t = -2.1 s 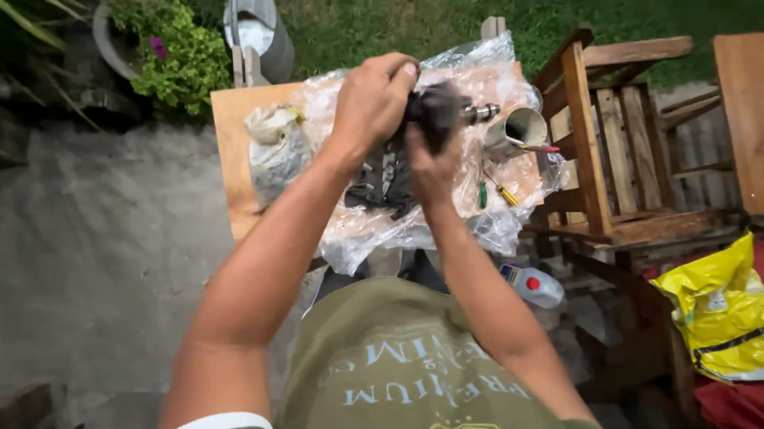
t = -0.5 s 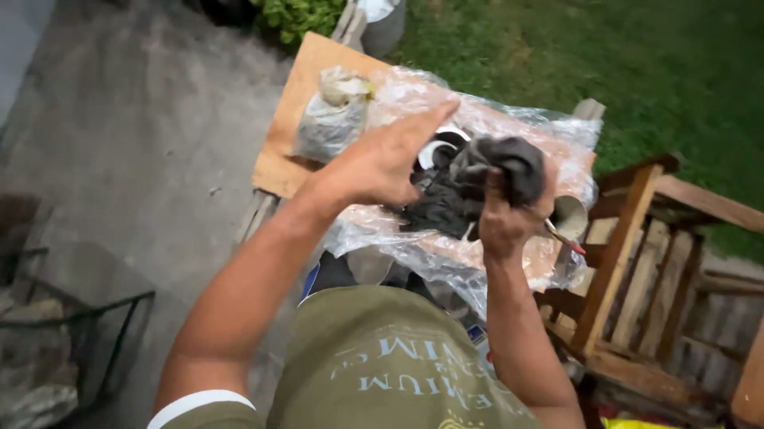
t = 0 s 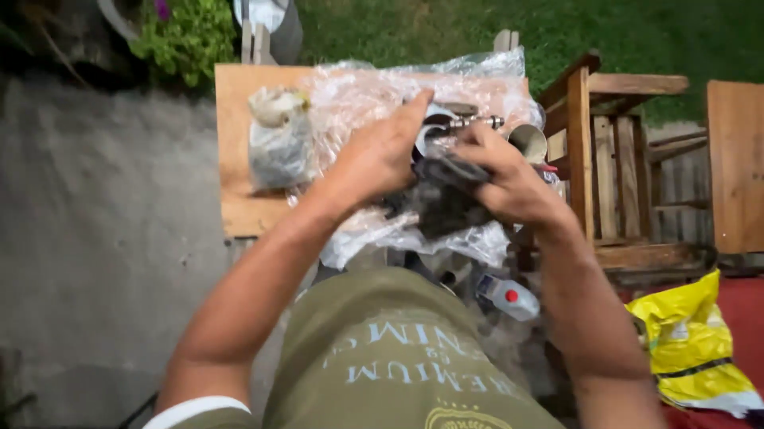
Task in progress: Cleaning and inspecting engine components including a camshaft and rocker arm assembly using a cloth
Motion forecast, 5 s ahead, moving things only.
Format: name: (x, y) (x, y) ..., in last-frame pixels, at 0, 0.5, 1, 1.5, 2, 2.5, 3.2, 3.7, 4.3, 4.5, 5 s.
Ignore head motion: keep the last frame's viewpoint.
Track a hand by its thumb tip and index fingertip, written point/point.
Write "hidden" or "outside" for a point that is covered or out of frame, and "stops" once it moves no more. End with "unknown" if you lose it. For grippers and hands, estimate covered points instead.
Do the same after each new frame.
aluminium camshaft carrier frame: (424, 155) (409, 152) (350, 122) (325, 109) (365, 127) (364, 129) (371, 133) (363, 139) (372, 134) (351, 132) (385, 134)
grey wiping rag: (451, 188) (430, 186) (380, 140) (335, 118) (384, 93) (388, 111) (376, 105) (383, 135) (371, 139) (348, 112) (394, 137)
left hand: (416, 179)/(433, 92) (394, 170)/(428, 72) (343, 140)/(301, 59) (339, 140)/(304, 61) (358, 149)/(326, 70) (354, 153)/(319, 73) (364, 158)/(345, 81) (359, 165)/(329, 94) (369, 165)/(330, 93) (362, 170)/(324, 99) (366, 164)/(345, 89)
right hand: (456, 179)/(441, 164) (444, 189)/(428, 159) (382, 123)/(385, 110) (347, 118)/(317, 94) (388, 110)/(375, 69) (395, 119)/(383, 96) (376, 121)/(373, 85) (394, 156)/(375, 126) (377, 138)/(369, 121) (357, 119)/(346, 88) (385, 134)/(390, 123)

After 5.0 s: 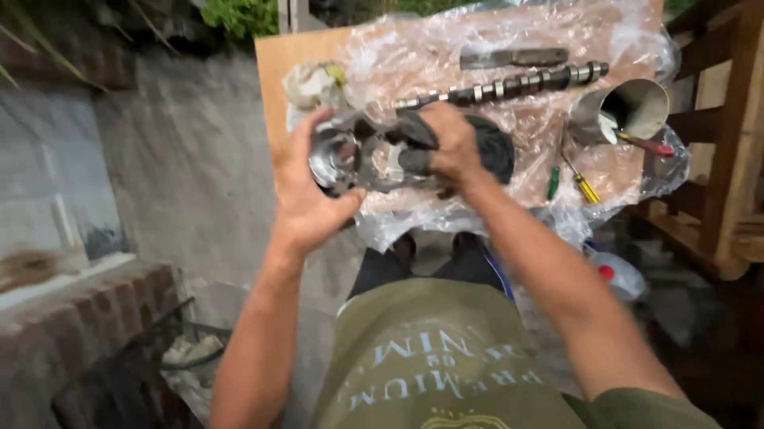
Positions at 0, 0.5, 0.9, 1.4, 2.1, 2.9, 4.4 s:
aluminium camshaft carrier frame: (382, 155) (367, 161) (357, 177) (375, 164) (387, 150) (420, 156) (450, 185)
grey wiping rag: (415, 137) (397, 143) (383, 151) (400, 208) (454, 175) (487, 106) (601, 210)
left hand: (361, 192)/(327, 108) (349, 195)/(307, 116) (339, 201)/(296, 126) (328, 179)/(342, 118) (345, 103)/(360, 67) (435, 88)/(425, 53) (531, 187)/(531, 153)
right hand: (403, 135)/(411, 119) (386, 161)/(390, 129) (395, 171)/(386, 129) (404, 239)/(424, 176) (458, 185)/(458, 163) (476, 113)/(480, 103) (663, 191)/(638, 169)

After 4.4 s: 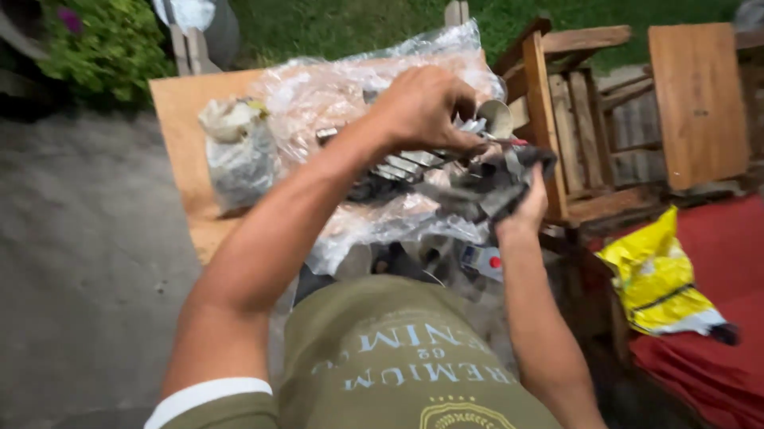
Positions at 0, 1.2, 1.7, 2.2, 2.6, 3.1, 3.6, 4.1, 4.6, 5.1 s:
aluminium camshaft carrier frame: (418, 164) (416, 180) (390, 167) (394, 161) (380, 169) (408, 141) (423, 148) (394, 169) (375, 198) (352, 191)
grey wiping rag: (501, 185) (362, 162) (362, 207) (368, 205) (396, 190) (405, 186) (410, 187) (408, 199) (444, 178) (355, 171)
left hand: (482, 148)/(474, 127) (342, 145)/(333, 139) (340, 137)/(335, 130) (345, 128)/(333, 120) (341, 137)/(334, 130) (395, 132)/(381, 116) (416, 134)/(400, 119) (358, 144)/(349, 135) (306, 175)/(299, 170) (318, 185)/(291, 173)
right hand: (535, 161)/(515, 152) (363, 165)/(359, 153) (365, 231)/(355, 201) (377, 227)/(372, 193) (397, 196)/(397, 178) (403, 198)/(392, 172) (417, 192)/(409, 181) (404, 205)/(411, 193) (441, 188)/(446, 181) (358, 187)/(347, 166)

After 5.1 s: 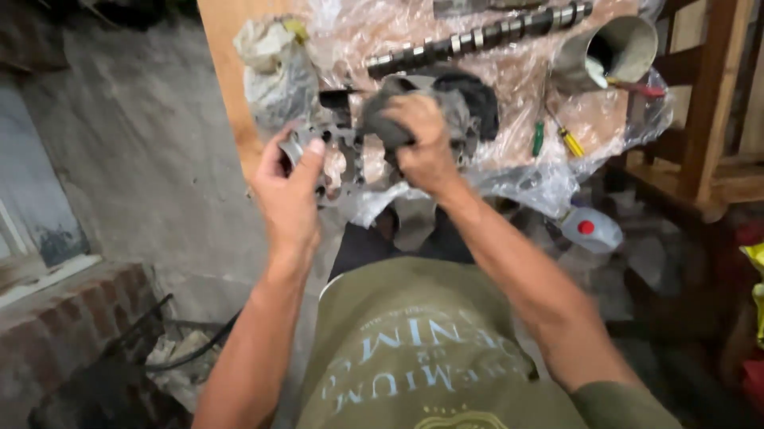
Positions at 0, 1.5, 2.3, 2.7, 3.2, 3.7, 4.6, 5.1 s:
aluminium camshaft carrier frame: (370, 153) (352, 139) (368, 134) (400, 144) (399, 134) (411, 141) (422, 128) (429, 139)
grey wiping rag: (392, 117) (462, 88) (496, 113) (482, 96) (509, 106) (484, 95) (560, 103) (578, 138)
left hand: (323, 144)/(299, 124) (302, 151)/(267, 133) (279, 125)/(266, 118) (373, 150)/(341, 110) (355, 130)/(322, 89) (379, 144)/(347, 95) (373, 151)/(342, 107) (380, 166)/(353, 122)
right hand: (396, 136)/(380, 112) (451, 114)/(446, 96) (506, 113)/(506, 113) (453, 121)/(477, 95) (504, 104)/(514, 104) (463, 115)/(471, 95) (541, 124)/(558, 104) (591, 121)/(578, 113)

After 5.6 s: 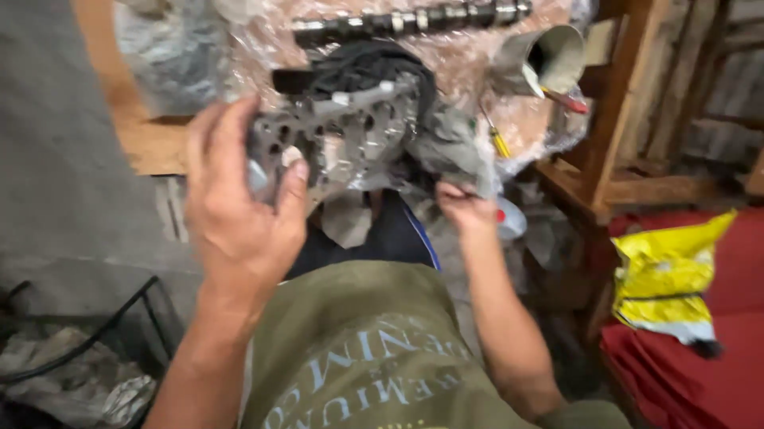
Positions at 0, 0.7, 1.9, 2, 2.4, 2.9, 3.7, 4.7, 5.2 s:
aluminium camshaft carrier frame: (340, 137) (360, 138) (351, 160) (352, 161) (362, 165) (367, 176) (332, 163) (238, 235) (232, 259)
grey wiping rag: (454, 145) (433, 116) (441, 110) (443, 107) (444, 110) (420, 173) (399, 142) (448, 228) (391, 180)
left hand: (294, 168)/(250, 102) (319, 165)/(290, 102) (309, 179)/(277, 130) (308, 179)/(278, 128) (318, 180)/(286, 139) (318, 217)/(286, 170) (270, 232)/(230, 193) (89, 259)/(34, 255) (59, 262)/(5, 252)
right hand: (479, 173)/(482, 182) (408, 131)/(405, 123) (404, 129)/(404, 117) (402, 124)/(404, 115) (399, 127)/(405, 115) (402, 207)/(401, 185) (386, 138)/(384, 128) (473, 227)/(445, 184) (493, 226)/(471, 209)

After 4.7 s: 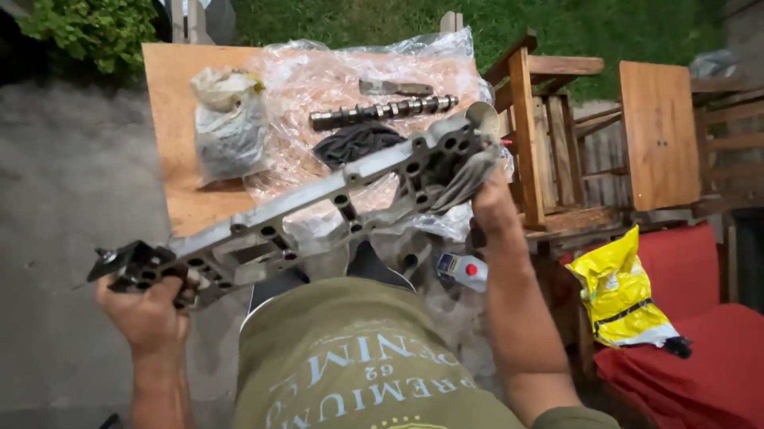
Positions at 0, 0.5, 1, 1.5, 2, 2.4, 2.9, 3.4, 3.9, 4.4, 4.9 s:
aluminium camshaft carrier frame: (316, 212) (314, 229) (340, 197) (365, 199) (408, 125) (367, 152) (359, 160) (366, 158) (378, 152) (377, 169) (342, 195)
grey wiping rag: (463, 179) (412, 170) (420, 152) (404, 149) (386, 212) (413, 149) (375, 154) (378, 159) (392, 178) (404, 201) (372, 233)
left hand: (177, 267)/(133, 264) (175, 248)/(138, 238) (193, 216)/(193, 211) (323, 229)/(292, 213) (341, 181)/(335, 168) (328, 193)/(317, 188) (319, 199)/(313, 196) (341, 202)/(339, 202) (386, 193)/(385, 201) (388, 175)/(397, 166) (287, 216)/(261, 209)
right hand: (479, 171)/(454, 149) (489, 177)/(472, 173) (479, 138)/(471, 132) (457, 143)/(453, 148) (406, 186)/(404, 183) (427, 144)/(443, 138) (355, 171)/(357, 167) (388, 178)/(388, 170) (399, 183)/(394, 183) (410, 167)/(397, 184) (375, 187)/(386, 203)

